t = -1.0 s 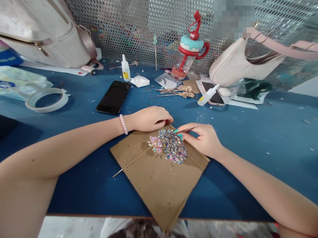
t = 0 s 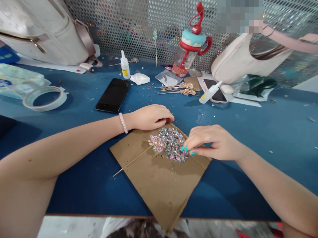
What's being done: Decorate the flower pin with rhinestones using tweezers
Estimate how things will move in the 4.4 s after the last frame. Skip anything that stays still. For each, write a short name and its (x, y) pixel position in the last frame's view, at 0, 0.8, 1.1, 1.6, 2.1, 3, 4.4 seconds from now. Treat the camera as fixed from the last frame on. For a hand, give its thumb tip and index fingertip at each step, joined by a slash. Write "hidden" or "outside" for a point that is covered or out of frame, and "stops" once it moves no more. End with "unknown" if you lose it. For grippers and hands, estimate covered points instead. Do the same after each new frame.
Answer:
metal tweezers: (195, 147) (195, 144) (193, 139) (194, 132) (193, 150) (192, 135) (196, 125)
right hand: (190, 152)/(186, 151) (189, 149)/(186, 150) (187, 143)/(184, 143) (187, 136)/(184, 137) (188, 156)/(184, 156) (186, 137)/(183, 137) (189, 128)/(185, 129)

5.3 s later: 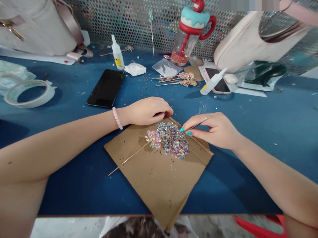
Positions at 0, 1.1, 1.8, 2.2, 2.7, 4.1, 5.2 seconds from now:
metal tweezers: (194, 126) (197, 131) (195, 124) (198, 143) (198, 126) (196, 128) (198, 129)
right hand: (186, 131)/(183, 133) (190, 138)/(186, 137) (188, 129)/(185, 129) (193, 151)/(189, 151) (191, 133)/(188, 132) (189, 134)/(185, 134) (189, 135)/(188, 136)

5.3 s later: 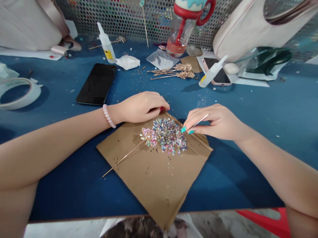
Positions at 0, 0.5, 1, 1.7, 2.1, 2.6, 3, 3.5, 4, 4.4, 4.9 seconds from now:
metal tweezers: (196, 124) (197, 125) (197, 127) (198, 126) (197, 127) (198, 127) (198, 127) (198, 127) (198, 127) (190, 149) (178, 159)
right hand: (187, 132)/(185, 131) (188, 133)/(186, 133) (187, 134)/(186, 134) (189, 135)/(187, 135) (189, 135)/(186, 135) (189, 135)/(186, 135) (189, 133)/(187, 135) (189, 133)/(186, 135) (188, 133)/(186, 135) (181, 152)/(180, 157) (173, 163)/(169, 165)

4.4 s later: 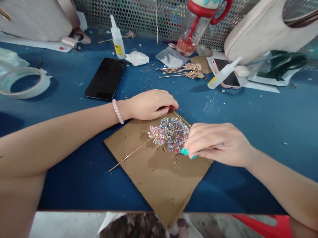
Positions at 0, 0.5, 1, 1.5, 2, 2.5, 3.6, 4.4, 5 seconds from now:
metal tweezers: (200, 150) (187, 160) (187, 158) (181, 158) (184, 162) (185, 164) (194, 164) (190, 165) (189, 167)
gold flower pin with rhinestones: (153, 138) (153, 138) (153, 138) (153, 138) (155, 141) (158, 144) (162, 148) (158, 142) (149, 136)
left hand: (169, 108)/(176, 112) (169, 106)/(178, 110) (151, 97)/(163, 84) (143, 128)/(153, 117) (144, 143)/(160, 129) (144, 146)/(161, 131) (146, 150)/(161, 136) (144, 151)/(161, 130) (141, 146)/(158, 130)
right hand: (190, 153)/(189, 158) (182, 163)/(177, 165) (178, 160)/(175, 161) (177, 162)/(174, 162) (176, 166)/(172, 166) (178, 167)/(173, 168) (188, 167)/(185, 167) (185, 167)/(181, 169) (183, 168)/(180, 171)

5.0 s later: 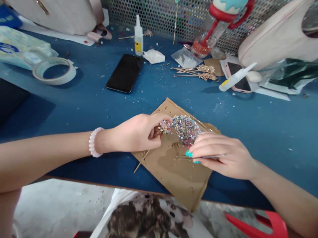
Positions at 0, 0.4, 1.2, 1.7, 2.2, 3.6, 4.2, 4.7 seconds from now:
metal tweezers: (200, 157) (200, 157) (201, 158) (200, 160) (199, 158) (199, 156) (205, 154) (187, 124)
left hand: (155, 137)/(171, 124) (156, 137)/(170, 124) (149, 140)/(168, 123) (156, 132)/(165, 124) (158, 135)/(165, 124) stops
right hand: (195, 157)/(191, 160) (195, 157)/(192, 159) (196, 158)/(191, 160) (194, 160)/(189, 160) (193, 159)/(188, 160) (191, 158)/(187, 158) (193, 155)/(190, 156) (181, 125)/(177, 125)

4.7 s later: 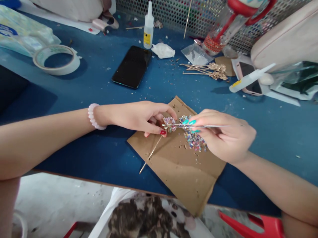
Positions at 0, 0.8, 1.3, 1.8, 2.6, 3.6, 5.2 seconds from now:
metal tweezers: (201, 126) (200, 132) (200, 133) (201, 132) (200, 132) (200, 134) hidden
right hand: (193, 126)/(190, 127) (185, 132)/(181, 130) stops

